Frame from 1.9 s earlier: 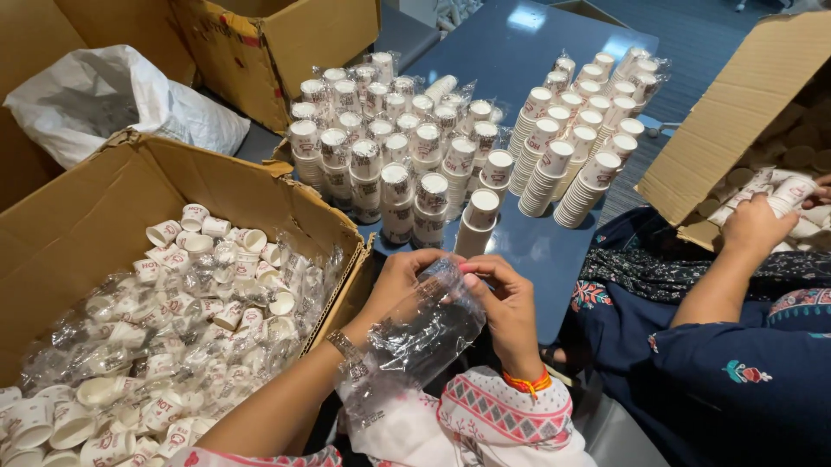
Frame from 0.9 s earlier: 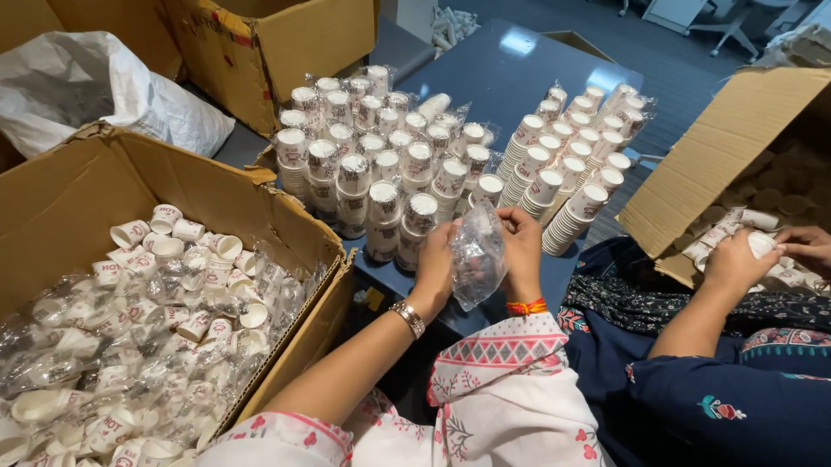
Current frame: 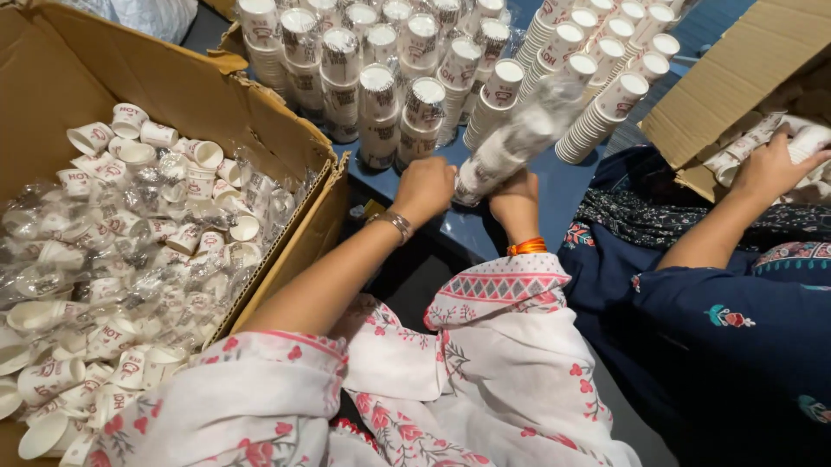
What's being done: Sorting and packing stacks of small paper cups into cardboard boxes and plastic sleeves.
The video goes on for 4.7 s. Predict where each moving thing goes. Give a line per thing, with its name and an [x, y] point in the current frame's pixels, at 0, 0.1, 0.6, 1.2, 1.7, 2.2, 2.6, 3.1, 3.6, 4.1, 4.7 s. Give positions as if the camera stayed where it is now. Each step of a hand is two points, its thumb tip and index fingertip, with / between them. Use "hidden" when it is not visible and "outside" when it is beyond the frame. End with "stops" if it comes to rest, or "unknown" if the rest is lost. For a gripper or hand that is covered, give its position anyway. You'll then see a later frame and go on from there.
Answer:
clear plastic sleeve: [517, 140] [543, 152] [421, 295] [394, 271] [422, 246] [465, 130] [458, 121] [465, 121] stops
tall stack of paper cups: [504, 153] [519, 157] [397, 309] [383, 278] [414, 247] [460, 132] [455, 121] [465, 121] stops
clear plastic sleeve: hidden hidden hidden hidden hidden hidden hidden [373, 170] [471, 242] [439, 273] [459, 270]
left hand: [453, 164]/[444, 176] [453, 142]/[454, 164] [437, 168]/[445, 185] [420, 174]/[421, 193] [413, 165]/[417, 185] [399, 147]/[403, 142] [236, 232]/[239, 227] [364, 141]/[354, 100] [445, 254]/[457, 249] [447, 241]/[464, 218] [450, 232]/[453, 196]
right hand: [490, 177]/[493, 172] [486, 174]/[491, 168] [434, 165]/[440, 154] [414, 242]/[420, 212] [430, 236]/[438, 196] [449, 159]/[475, 150] [448, 155]/[473, 140] [481, 205]/[473, 204] [490, 228]/[472, 200] [477, 229]/[482, 219] [460, 231]/[464, 215]

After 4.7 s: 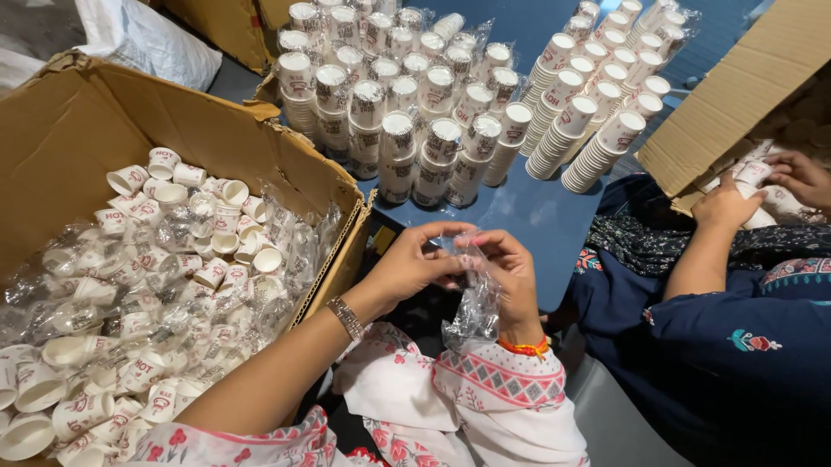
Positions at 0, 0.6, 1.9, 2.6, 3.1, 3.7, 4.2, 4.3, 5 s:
clear plastic sleeve: [474, 296] [479, 257] [554, 248] [518, 203] [583, 220] [460, 290] [469, 308] [459, 307] [450, 310]
tall stack of paper cups: [506, 143] [508, 141] [519, 206] [513, 209] [583, 219] [461, 288] [470, 307] [460, 306] [450, 310]
left hand: [464, 259]/[465, 226] [455, 237]/[454, 241] [504, 201]/[507, 218] [481, 215]/[473, 215] [498, 197]/[504, 205] [463, 230]/[452, 232] [480, 250]/[474, 237] [475, 242]/[467, 231] [448, 219]/[461, 246]
right hand: [473, 259]/[477, 243] [494, 172]/[528, 133] [548, 228]/[516, 215] [523, 229]/[519, 220] [503, 241]/[501, 233] [476, 226]/[480, 217] [511, 238]/[516, 228] [498, 242]/[498, 233] [455, 284]/[454, 248]

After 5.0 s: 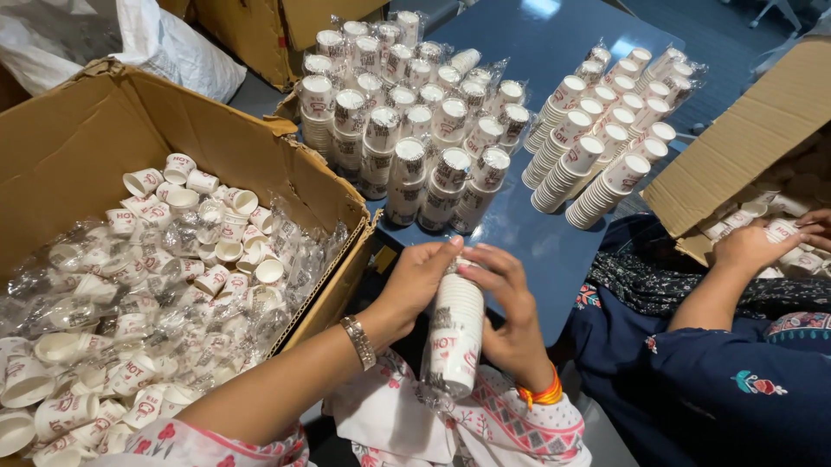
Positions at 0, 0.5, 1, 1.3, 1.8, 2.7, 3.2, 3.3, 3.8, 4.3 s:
clear plastic sleeve: [454, 331] [514, 176] [513, 173] [513, 173] hidden hidden hidden hidden hidden hidden
tall stack of paper cups: [454, 331] [514, 176] [513, 173] [513, 173] hidden hidden hidden hidden hidden hidden
short stack of paper cups: hidden hidden hidden hidden hidden [225, 196] [236, 170] [238, 170] [224, 188] [228, 191]
left hand: [458, 241]/[468, 269] [481, 296]/[466, 266] [486, 400]/[511, 384] [447, 425]/[463, 416] [238, 229]/[237, 218] [240, 209]/[220, 169] [214, 215]/[196, 200] [229, 232]/[211, 208] [235, 216]/[194, 149] [156, 211]/[135, 191]
right hand: [460, 306]/[462, 269] [491, 199]/[514, 192] [529, 217]/[536, 200] [568, 195]/[569, 193] [251, 170]/[247, 161] [224, 203]/[228, 186] [231, 190]/[239, 163] [232, 190]/[237, 159] [217, 196]/[202, 167] [223, 207]/[214, 180]

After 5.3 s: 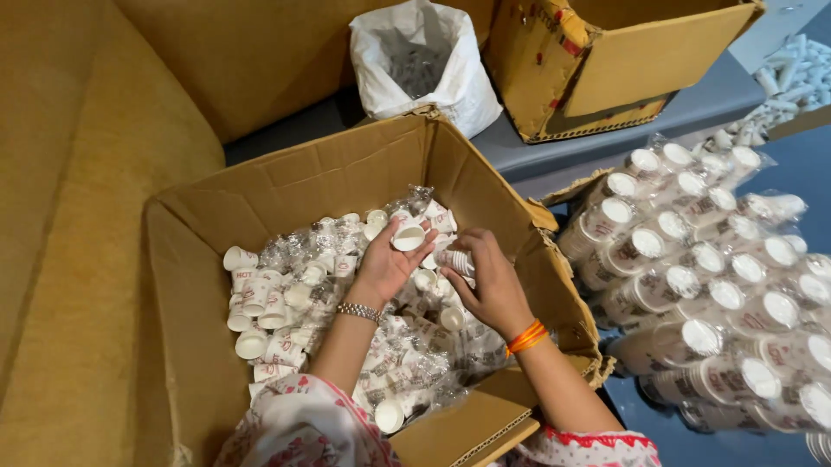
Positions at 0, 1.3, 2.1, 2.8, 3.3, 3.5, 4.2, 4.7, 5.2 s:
short stack of paper cups: [457, 262] [462, 254] [457, 254] [490, 231] [481, 231] [488, 231] [474, 242] [479, 234] [465, 238]
left hand: [394, 217]/[409, 218] [368, 242]/[363, 235] [429, 261]/[446, 217] [433, 227]/[424, 204] [442, 237]/[432, 214] [449, 235]/[434, 213] [461, 264]/[471, 211] [443, 253]/[434, 248] [436, 219]/[435, 238]
right hand: [445, 268]/[462, 240] [458, 268]/[463, 235] [448, 272]/[457, 239] [483, 243]/[499, 213] [474, 245]/[488, 210] [483, 245]/[496, 213] [457, 252]/[479, 221] [466, 241]/[488, 214] [461, 249]/[480, 216]

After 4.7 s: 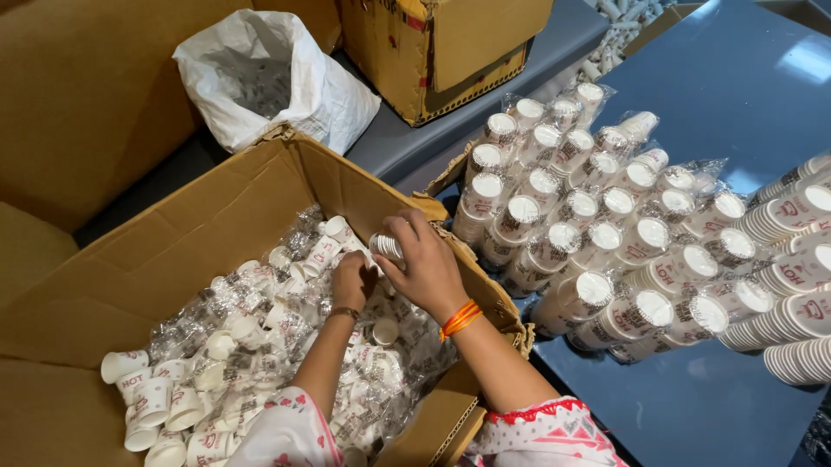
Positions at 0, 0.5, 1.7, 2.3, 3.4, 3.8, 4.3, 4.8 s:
short stack of paper cups: [387, 246] [384, 250] [374, 257] [379, 246] [728, 394] [738, 409] [697, 393] [697, 393]
left hand: [376, 266]/[365, 265] [352, 238]/[358, 256] [391, 283]/[389, 279] [345, 260]/[333, 243] [755, 439]/[775, 418] outside/[786, 407] [399, 310]/[390, 286] [334, 255]/[326, 238]
right hand: [377, 258]/[389, 223] [376, 267]/[382, 227] [367, 271]/[373, 237] [369, 267]/[388, 236] [672, 412]/[694, 376] [703, 446]/[747, 397] [456, 344]/[451, 310] [370, 252]/[364, 240]

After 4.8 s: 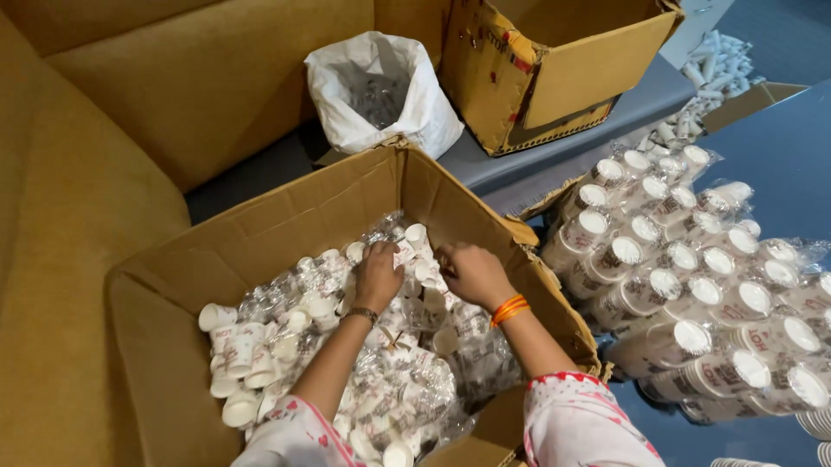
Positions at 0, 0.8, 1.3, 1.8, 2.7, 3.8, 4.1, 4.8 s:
few nested paper cups: [404, 254] [426, 283] [432, 272] [436, 270] [433, 263] [450, 248] [449, 248] outside
left hand: [402, 267]/[398, 250] [440, 292]/[434, 279] [446, 299]/[418, 239] [442, 299]/[421, 227] [410, 265]/[405, 264] [402, 267]/[393, 260] [436, 300]/[409, 231] outside
right hand: [446, 272]/[442, 260] [445, 284]/[440, 261] [445, 270]/[450, 270] [428, 292]/[436, 283] [431, 279]/[446, 272] [436, 256]/[459, 252] [445, 254]/[459, 214] outside

